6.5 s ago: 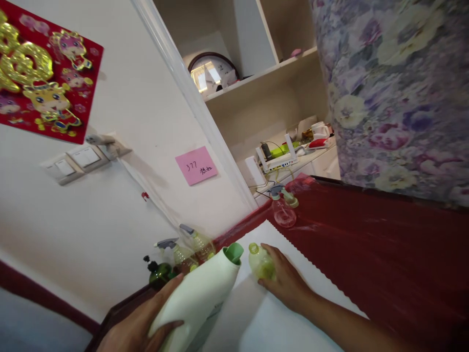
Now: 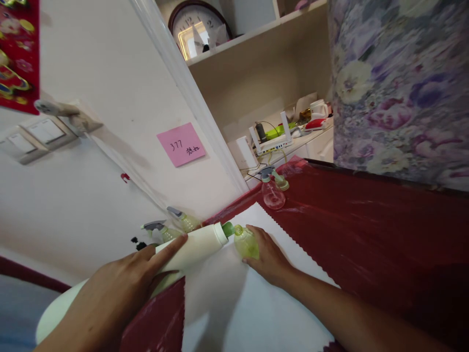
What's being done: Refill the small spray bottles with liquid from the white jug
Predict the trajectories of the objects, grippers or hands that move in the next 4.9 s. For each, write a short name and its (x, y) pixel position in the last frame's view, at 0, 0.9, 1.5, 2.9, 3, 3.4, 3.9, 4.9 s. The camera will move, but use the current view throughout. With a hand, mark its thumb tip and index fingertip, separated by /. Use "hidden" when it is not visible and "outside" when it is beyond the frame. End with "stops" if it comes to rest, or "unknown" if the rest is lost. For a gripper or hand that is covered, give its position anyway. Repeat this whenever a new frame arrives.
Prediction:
white detergent jug with green spout: hidden (149, 270) (149, 271) (152, 272) (156, 274) (169, 283) (178, 254) (197, 247)

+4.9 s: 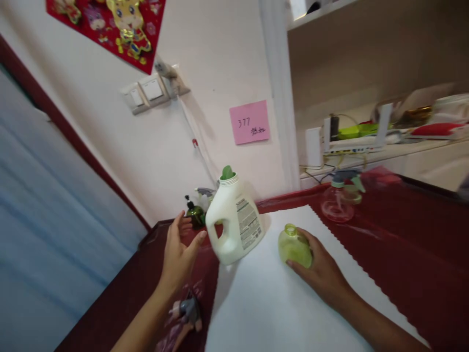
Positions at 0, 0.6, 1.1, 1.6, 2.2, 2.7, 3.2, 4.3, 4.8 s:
grey and peach spray head: (188, 315) (186, 324) (190, 309) (233, 202) (261, 196) (281, 223) (287, 224) (287, 228) (285, 215)
left hand: (202, 229)/(183, 212) (172, 318)/(187, 298) (184, 302)/(192, 289) (245, 199)/(239, 187) (268, 196)/(256, 184) (283, 224)/(282, 216) (288, 223)/(286, 217) (302, 244)/(284, 221) (305, 242)/(282, 226)
right hand: (291, 258)/(296, 229) (290, 261)/(299, 233) (290, 259)/(296, 231) (290, 258)/(293, 227) (289, 259)/(291, 226) (289, 256)/(293, 225) (287, 255)/(292, 225) (287, 227)/(280, 231) (291, 220)/(293, 226)

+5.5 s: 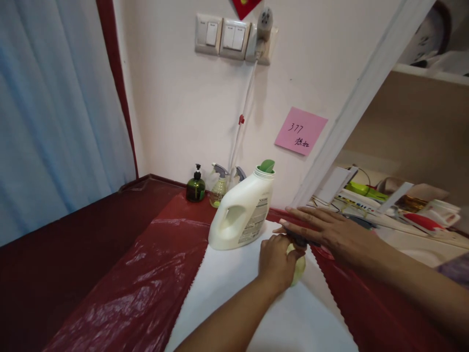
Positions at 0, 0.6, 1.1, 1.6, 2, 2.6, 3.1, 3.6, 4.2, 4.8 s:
left hand: (300, 249)/(305, 248) (304, 252)/(300, 238) (306, 254)/(298, 236) (305, 254)/(299, 236) (305, 255)/(299, 237) (305, 256)/(298, 236) (305, 257)/(299, 240) (311, 248)/(299, 247) (311, 253)/(299, 241) (308, 251)/(302, 238)
right hand: (316, 235)/(283, 226) (307, 236)/(312, 240) (302, 238)/(311, 243) (305, 240)/(312, 244) (308, 242)/(313, 245) (310, 244)/(311, 247) (304, 245)/(306, 245) (309, 243)/(308, 245) (304, 245)/(304, 240) (304, 245)/(305, 238)

